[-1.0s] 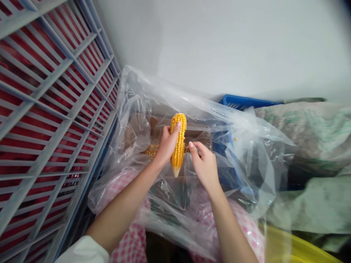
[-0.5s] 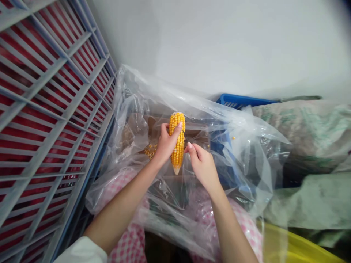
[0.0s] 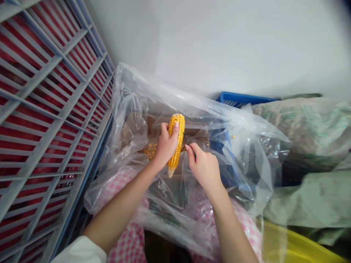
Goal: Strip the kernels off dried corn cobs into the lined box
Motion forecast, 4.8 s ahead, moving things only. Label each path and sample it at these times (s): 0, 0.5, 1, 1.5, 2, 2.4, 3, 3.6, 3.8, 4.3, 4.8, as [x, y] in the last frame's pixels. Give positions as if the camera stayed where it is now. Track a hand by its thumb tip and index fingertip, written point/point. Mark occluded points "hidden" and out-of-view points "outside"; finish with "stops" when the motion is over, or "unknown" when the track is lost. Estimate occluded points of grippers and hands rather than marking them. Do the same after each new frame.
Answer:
dried yellow corn cob: [175, 144] [178, 151] [177, 141] [174, 146] [173, 144] [171, 138] [172, 148] [172, 148] [171, 147] stops
thin dark metal pick: [184, 150] [186, 145] [186, 140] [180, 139] [192, 133] [181, 152] [179, 147] [178, 143] [177, 141] [177, 137] [187, 138]
left hand: [177, 124]/[173, 129] [179, 129]/[175, 137] [174, 122]/[171, 128] [172, 123]/[173, 132] [170, 119]/[175, 125] [169, 117]/[170, 122] [174, 125]/[174, 133] [171, 123]/[175, 133] [170, 123]/[176, 132] [168, 121]/[176, 135] [176, 124]/[187, 139]
right hand: [188, 148]/[189, 152] [186, 150]/[188, 156] [189, 144]/[185, 153] [181, 147]/[182, 153] [192, 144]/[191, 155] [185, 149]/[184, 160] [180, 151]/[182, 158] [180, 148]/[182, 154] [180, 147]/[182, 153] [182, 144]/[187, 150] [196, 142]/[196, 150]

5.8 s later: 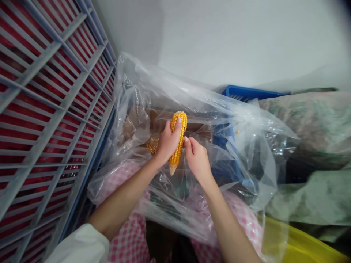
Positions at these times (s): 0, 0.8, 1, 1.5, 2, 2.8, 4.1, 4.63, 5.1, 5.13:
dried yellow corn cob: [177, 142] [178, 139] [180, 138] [180, 138] [179, 141] [178, 147] [183, 139] [185, 140] [182, 146] [181, 147]
thin dark metal pick: [185, 135] [185, 131] [188, 131] [191, 132] [197, 134] [189, 132] [197, 132] [199, 129] [192, 136] [192, 136]
right hand: [186, 140]/[184, 150] [185, 138]/[183, 143] [191, 135]/[187, 144] [195, 135]/[193, 150] [201, 134]/[199, 150] [189, 136]/[188, 142] [201, 131]/[197, 145] [201, 133]/[199, 145] [193, 138]/[193, 144] [193, 138]/[192, 144]

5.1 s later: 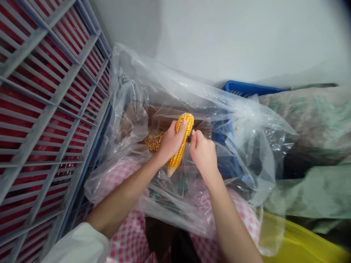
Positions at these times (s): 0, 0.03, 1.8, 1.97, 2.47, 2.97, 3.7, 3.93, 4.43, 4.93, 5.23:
dried yellow corn cob: [181, 143] [181, 144] [180, 143] [178, 147] [181, 146] [180, 149] [183, 149] [182, 141] [181, 130] [186, 132] [184, 130]
thin dark metal pick: [191, 132] [191, 132] [196, 128] [195, 125] [202, 125] [211, 124] [205, 133] [201, 137] [193, 145] hidden hidden
left hand: [185, 122]/[184, 129] [184, 123]/[184, 130] [188, 122]/[187, 129] [187, 123]/[188, 132] [193, 125]/[194, 132] [196, 129]/[196, 135] [195, 126]/[197, 134] [183, 112]/[189, 121] [124, 72]/[115, 64] [175, 99]/[178, 95] [150, 92]/[152, 88]

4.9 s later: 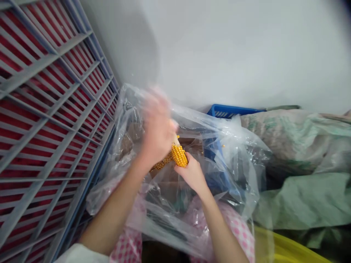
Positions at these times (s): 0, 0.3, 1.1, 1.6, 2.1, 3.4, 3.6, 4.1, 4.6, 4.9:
thin dark metal pick: hidden hidden hidden hidden [176, 162] [182, 164] [182, 165] [183, 164] [186, 164] [179, 167]
left hand: [165, 127]/[169, 123] [148, 121]/[150, 116] [178, 135]/[174, 130] [171, 130]/[177, 135] [171, 132]/[172, 136] [168, 133]/[173, 135] [167, 131]/[173, 137] [169, 130]/[174, 136] [175, 133]/[176, 135] [170, 133]/[172, 137]
right hand: [177, 168]/[180, 164] [182, 168]/[183, 163] [178, 169]/[180, 165] [179, 169]/[180, 166] [171, 173]/[173, 166] [179, 172]/[181, 167] [179, 173]/[181, 168] [182, 172]/[184, 166] [183, 171]/[186, 165] [182, 174]/[185, 165]

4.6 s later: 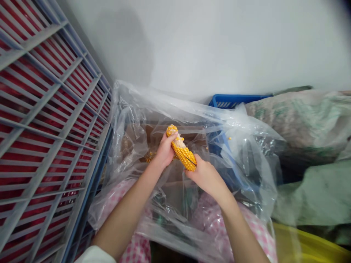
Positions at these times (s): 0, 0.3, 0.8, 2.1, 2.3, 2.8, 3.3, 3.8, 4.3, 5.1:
dried yellow corn cob: [181, 150] [179, 152] [177, 154] [178, 149] [175, 151] [175, 152] [174, 150] [176, 149] [174, 148] [173, 149]
thin dark metal pick: [190, 161] [183, 165] [181, 168] [185, 164] [182, 167] [182, 167] [181, 166] [185, 163] [181, 161] [184, 155]
left hand: [175, 129]/[176, 131] [169, 129]/[173, 133] [171, 131]/[173, 135] [168, 131]/[172, 130] [165, 133]/[168, 131] [164, 133]/[168, 132] [163, 128]/[169, 130] [160, 128]/[172, 131] [163, 129]/[172, 132] [167, 136]/[179, 144]
right hand: [188, 170]/[190, 163] [187, 173]/[190, 163] [186, 174]/[189, 164] [182, 169]/[188, 162] [182, 171]/[187, 165] [181, 172]/[186, 165] [179, 171]/[185, 164] [180, 170]/[187, 164] [174, 168]/[182, 163] [189, 145]/[189, 152]

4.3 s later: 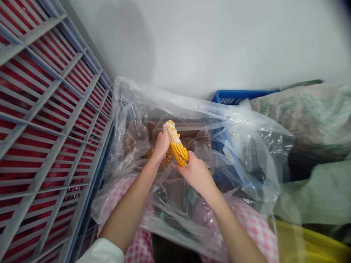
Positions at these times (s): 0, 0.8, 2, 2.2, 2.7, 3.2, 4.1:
dried yellow corn cob: [177, 145] [175, 146] [171, 139] [173, 140] [179, 142] [177, 141] [175, 139]
thin dark metal pick: [183, 158] [186, 151] [180, 151] [181, 151] [184, 150] [182, 149] [185, 147]
left hand: [165, 126]/[174, 128] [169, 132]/[181, 140] [166, 126]/[173, 131] [168, 127]/[174, 130] [175, 132]/[179, 132] unknown
right hand: [176, 165]/[184, 159] [192, 141]/[191, 148] [185, 152]/[184, 159] [186, 152]/[184, 159] [189, 154]/[186, 161] [185, 150]/[181, 155] [189, 147]/[188, 149]

